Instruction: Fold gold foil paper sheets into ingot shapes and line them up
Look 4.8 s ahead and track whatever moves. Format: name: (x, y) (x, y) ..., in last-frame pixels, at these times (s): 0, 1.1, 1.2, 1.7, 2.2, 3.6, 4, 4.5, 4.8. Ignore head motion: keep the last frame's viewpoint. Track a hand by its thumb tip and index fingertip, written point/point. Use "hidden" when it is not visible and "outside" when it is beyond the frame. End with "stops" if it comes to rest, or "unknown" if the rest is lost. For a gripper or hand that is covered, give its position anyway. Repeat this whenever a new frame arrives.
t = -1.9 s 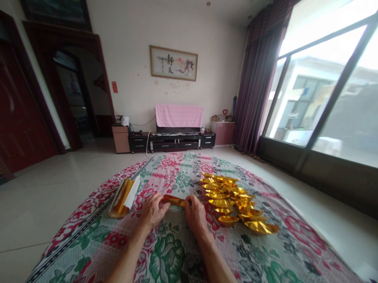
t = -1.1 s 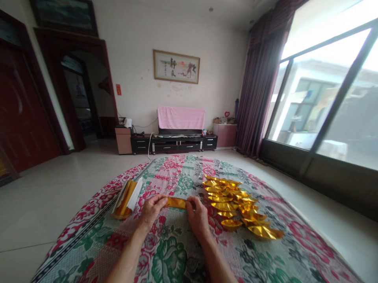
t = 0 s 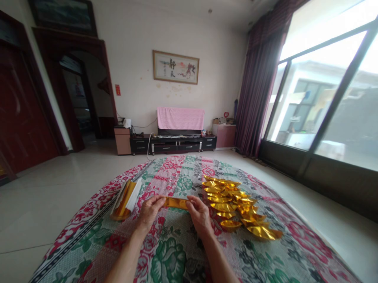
gold foil paper sheet: (176, 203) (176, 205) (176, 205) (177, 205) (177, 206) (177, 211) stops
left hand: (165, 199)/(165, 197) (167, 200)/(167, 200) (167, 200)/(167, 200) (167, 200)/(168, 199) (166, 200)/(168, 200) (167, 205)/(168, 201) (168, 204)/(170, 208) (175, 210)/(170, 207) (172, 210)/(169, 207)
right hand: (188, 202)/(186, 198) (188, 203)/(186, 200) (189, 203)/(186, 201) (189, 202)/(187, 201) (190, 203)/(187, 203) (191, 208)/(188, 207) (190, 208)/(186, 211) (183, 212)/(186, 212) (188, 213)/(186, 211)

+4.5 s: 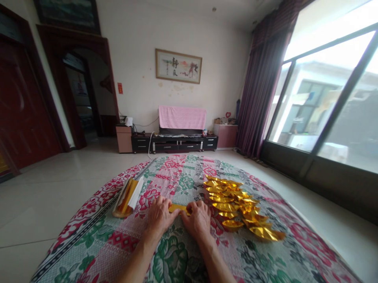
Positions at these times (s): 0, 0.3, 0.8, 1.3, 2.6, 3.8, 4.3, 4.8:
left hand: (177, 209)/(171, 206) (174, 209)/(171, 206) (164, 208)/(170, 202) (161, 209)/(168, 206) (162, 208)/(167, 204) (169, 204)/(175, 203) (169, 205)/(177, 198) (167, 206)/(175, 207)
right hand: (184, 210)/(188, 211) (189, 212)/(188, 210) (193, 210)/(187, 211) (193, 210)/(187, 211) (191, 214)/(188, 207) (192, 207)/(187, 203) (190, 210)/(187, 209) (191, 213)/(187, 204)

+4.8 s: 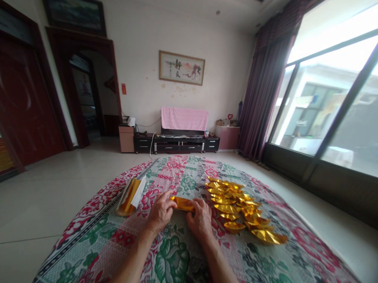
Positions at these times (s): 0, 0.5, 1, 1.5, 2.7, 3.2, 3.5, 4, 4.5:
gold foil paper sheet: (182, 204) (182, 204) (184, 207) (183, 207) (185, 201) (179, 203) (178, 208) (180, 218) (182, 216)
left hand: (170, 207)/(177, 207) (172, 206)/(178, 206) (173, 214)/(179, 214) (174, 214)/(179, 215) (172, 201)/(172, 192) (176, 204)/(177, 200) (170, 205)/(177, 197) (176, 209)/(183, 206) (174, 211)/(180, 205)
right hand: (193, 213)/(189, 204) (195, 210)/(189, 207) (198, 213)/(191, 204) (189, 217)/(184, 216) (193, 205)/(190, 208) (180, 212)/(177, 217) (191, 204)/(189, 199) (191, 205)/(188, 202) (195, 206)/(190, 203)

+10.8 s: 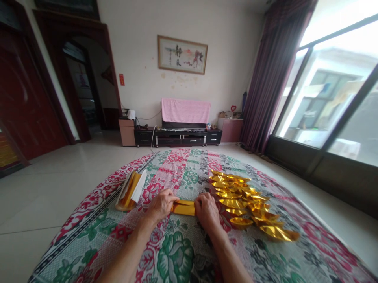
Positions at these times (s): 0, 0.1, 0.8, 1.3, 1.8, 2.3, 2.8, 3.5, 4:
right hand: (199, 199)/(197, 204) (199, 200)/(197, 205) (199, 200)/(197, 205) (199, 200)/(197, 205) (196, 201)/(193, 204) (196, 201)/(192, 205) (192, 203)/(190, 206) (187, 203)/(183, 202) (186, 203)/(183, 203)

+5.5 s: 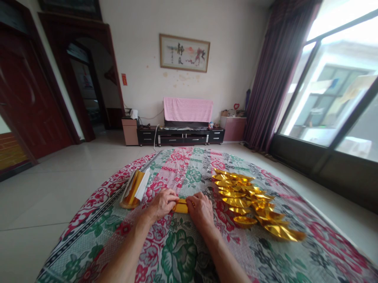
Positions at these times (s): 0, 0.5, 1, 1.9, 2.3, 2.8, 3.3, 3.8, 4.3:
left hand: (173, 202)/(181, 200) (174, 202)/(181, 201) (174, 202)/(180, 200) (171, 200)/(176, 200) (176, 189)/(181, 185) (179, 197)/(181, 191) (180, 196)/(181, 193) (180, 196)/(181, 193) (185, 197)/(181, 194)
right hand: (189, 199)/(187, 202) (186, 200)/(185, 203) (186, 203)/(183, 204) (187, 205)/(181, 203) (187, 206)/(182, 204) (188, 204)/(183, 202) (190, 203)/(186, 203) (204, 204)/(196, 202) (194, 204)/(190, 203)

